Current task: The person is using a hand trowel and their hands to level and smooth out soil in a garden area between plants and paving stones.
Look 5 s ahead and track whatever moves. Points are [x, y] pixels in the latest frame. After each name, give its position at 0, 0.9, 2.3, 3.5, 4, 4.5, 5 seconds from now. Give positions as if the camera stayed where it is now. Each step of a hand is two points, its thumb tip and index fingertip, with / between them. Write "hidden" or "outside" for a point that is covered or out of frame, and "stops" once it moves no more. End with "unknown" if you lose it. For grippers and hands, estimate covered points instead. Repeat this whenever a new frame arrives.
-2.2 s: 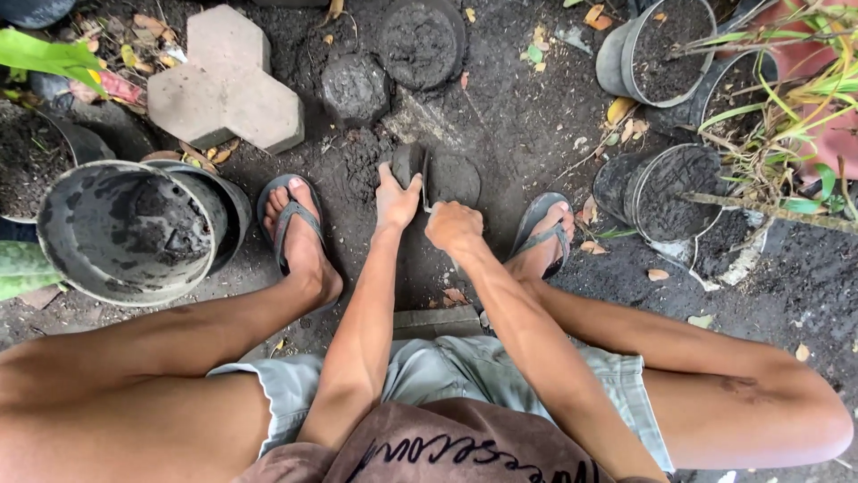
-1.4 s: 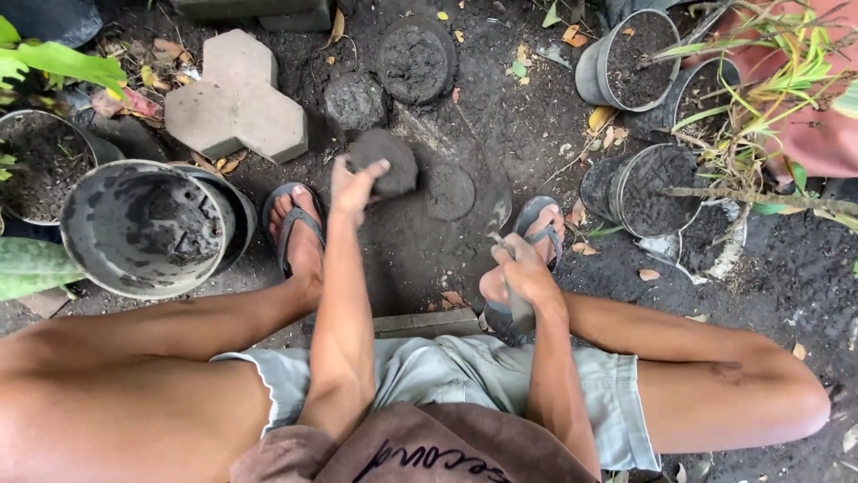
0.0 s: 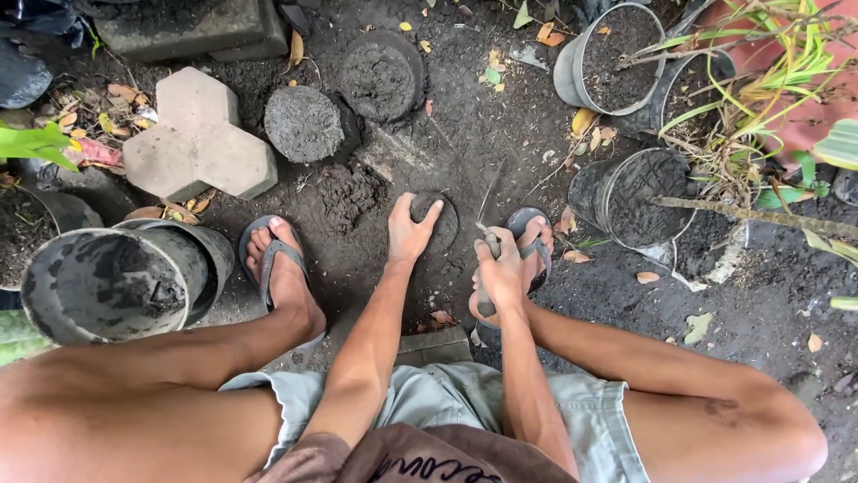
metal hand trowel: [483, 225] [451, 224] [429, 225] [443, 221] [437, 222] [461, 249] [453, 216]
thin round mud slice: [436, 219] [415, 213] [429, 198] stops
left hand: [443, 201]/[424, 203] [416, 197]/[403, 189] [389, 213]/[383, 215] [426, 216]/[416, 188] [424, 214]/[419, 187] [433, 218]/[424, 187] [434, 215]/[426, 180]
right hand: [482, 246]/[487, 238] [461, 244]/[466, 244] [439, 241]/[454, 237] [457, 232]/[477, 223] [452, 235]/[467, 230] [479, 261]/[493, 249] [470, 229]/[483, 219]

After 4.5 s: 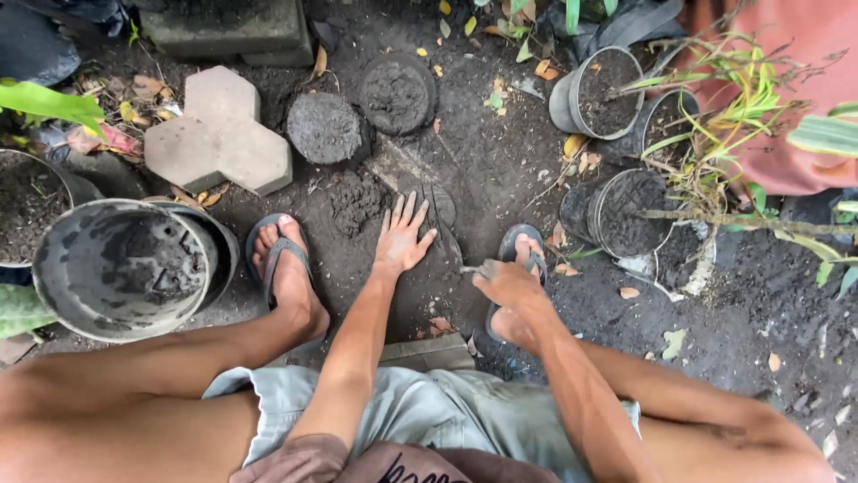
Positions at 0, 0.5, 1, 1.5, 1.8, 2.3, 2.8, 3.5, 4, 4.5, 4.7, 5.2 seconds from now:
metal hand trowel: [460, 264] [452, 232] [464, 252] [438, 230] [430, 237] [439, 268] [421, 240] [433, 289] [474, 232] [452, 235] [451, 239] [455, 246]
left hand: [434, 233]/[425, 204] [435, 230]/[428, 197] [438, 228]/[431, 199] [417, 235]/[409, 209] [411, 240]/[407, 216] [413, 237]/[408, 215] [393, 227]/[398, 220] [394, 227]/[385, 219] [382, 249]/[375, 250] [408, 246]/[408, 225] [414, 238]/[412, 242] [415, 249]/[411, 251]
right hand: [477, 276]/[490, 266] [468, 245]/[480, 237] [478, 265]/[492, 259] [453, 236]/[465, 229] [444, 247]/[457, 248] [454, 282]/[470, 279] [436, 250]/[449, 248] [451, 305]/[462, 302] [460, 266]/[467, 268] [460, 252]/[472, 248] [459, 256]/[473, 252] [464, 261]/[479, 260]

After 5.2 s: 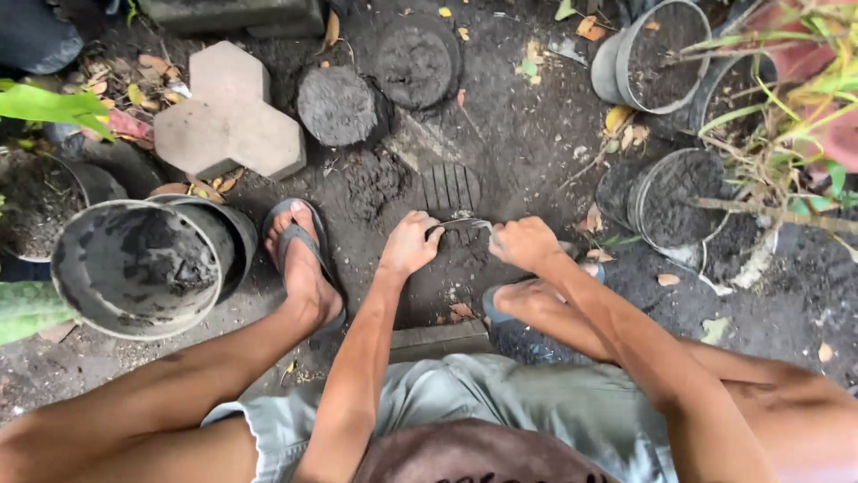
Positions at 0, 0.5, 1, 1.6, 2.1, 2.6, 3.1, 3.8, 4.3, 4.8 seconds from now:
metal hand trowel: [485, 224] [487, 204] [480, 202] [490, 190] [484, 184] [487, 194] [490, 178] [511, 186] [510, 219] [443, 236]
thin round mud slice: [450, 196] [450, 196] [450, 196] [450, 196] [450, 196] [450, 196] [450, 196] [450, 196] [469, 208] [403, 213]
left hand: [443, 229]/[439, 230] [427, 207]/[423, 190] [431, 205]/[428, 211] [416, 191]/[414, 177] [440, 179]/[435, 182] [421, 195]/[415, 173] [433, 197]/[415, 178] [434, 174]/[430, 154] [466, 222]/[445, 199] [368, 197]/[367, 202]
right hand: [494, 241]/[511, 239] [492, 222]/[509, 219] [484, 214]/[504, 225] [496, 202]/[514, 212] [492, 199]/[503, 205] [491, 208]/[511, 220] [497, 192]/[511, 194] [523, 204]/[529, 215] [505, 234]/[517, 247] [436, 259]/[452, 244]

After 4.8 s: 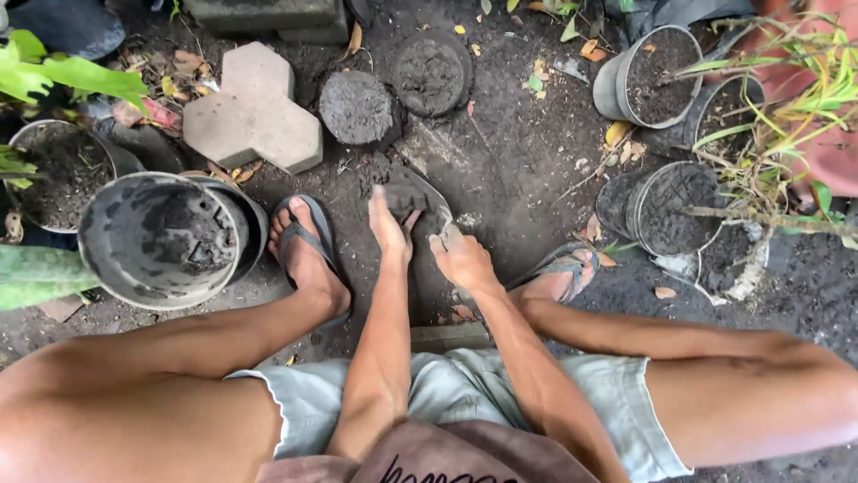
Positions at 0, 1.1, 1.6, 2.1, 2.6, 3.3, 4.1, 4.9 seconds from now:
metal hand trowel: [444, 221] [478, 234] [466, 231] [442, 244] [435, 246] [417, 239] [445, 228] [465, 233]
pile of mud chunks: [379, 177] [399, 185] [399, 183] [397, 183] [397, 176] [383, 184] [389, 188] [397, 175]
left hand: [374, 179]/[372, 189] [384, 187]/[377, 195] [382, 193]/[381, 190] [376, 174]/[376, 188] [390, 176]/[379, 164] [382, 232]/[384, 217] [371, 220]/[362, 197] [370, 180]/[373, 176]
right hand: [437, 241]/[452, 232] [464, 248]/[469, 252] [453, 245]/[457, 243] [430, 270]/[450, 259] [445, 277]/[450, 258] [427, 264]/[430, 247] [466, 249]/[470, 240] [485, 256]/[480, 237]

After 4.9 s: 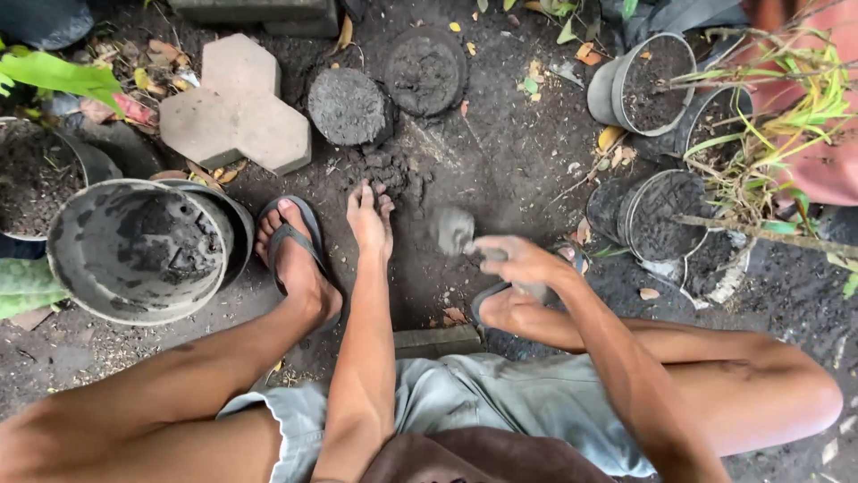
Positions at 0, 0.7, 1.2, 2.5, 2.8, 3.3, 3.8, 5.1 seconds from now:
metal hand trowel: [463, 243] [422, 230] [404, 223] [433, 246] [449, 262] [467, 244] [455, 238] [440, 216]
pile of mud chunks: [391, 180] [366, 171] [389, 183] [398, 185] [402, 190] [398, 191] [393, 189] [379, 175]
left hand: [364, 186]/[366, 180] [377, 188]/[373, 179] [383, 173]/[377, 163] [377, 178]/[367, 172] [387, 159]/[361, 164] [358, 177]/[351, 182] [376, 175]/[359, 189] [376, 185]/[360, 192]
right hand: [484, 268]/[478, 247] [430, 263]/[427, 240] [418, 245]/[410, 226] [446, 267]/[447, 248] [466, 281]/[465, 263] [477, 263]/[473, 256] [463, 256]/[458, 255] [443, 238]/[442, 235]

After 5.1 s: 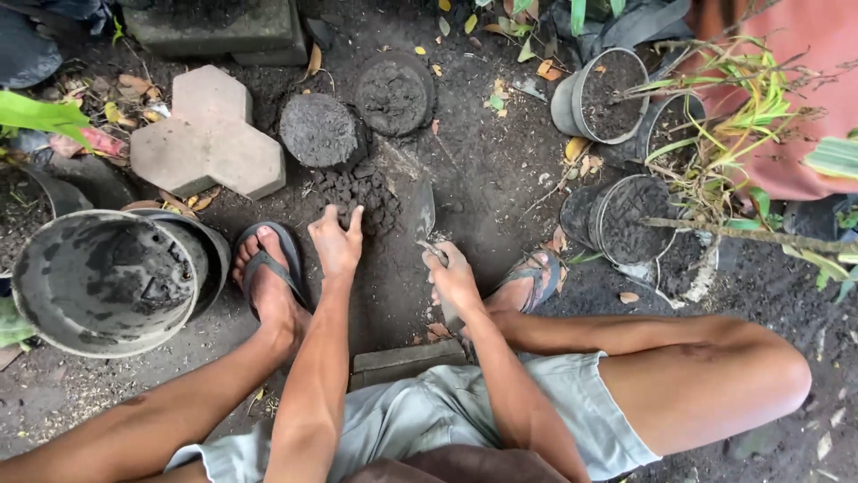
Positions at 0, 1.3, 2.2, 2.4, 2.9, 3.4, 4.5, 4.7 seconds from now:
metal hand trowel: [424, 236] [427, 262] [419, 211] [413, 211] [447, 230] [453, 228] [458, 261] [495, 257]
thick round mud block: [319, 130] [319, 130] [319, 130] [319, 130] [319, 130] [350, 133] [425, 221] [418, 226]
pile of mud chunks: [362, 200] [371, 218] [385, 215] [383, 211] [382, 204] [366, 220] stops
left hand: [361, 210]/[346, 217] [371, 243]/[335, 225] [361, 211]/[336, 191] [361, 192]/[343, 176] [363, 182]/[347, 183] [353, 111]/[306, 78] [430, 206]/[410, 191] [423, 197]/[422, 198]
right hand: [428, 257]/[428, 255] [418, 288]/[429, 276] [420, 237]/[427, 219] [413, 236]/[418, 225] [440, 249]/[441, 255] [439, 247]/[437, 249] [454, 275]/[459, 274] [468, 272]/[476, 267]

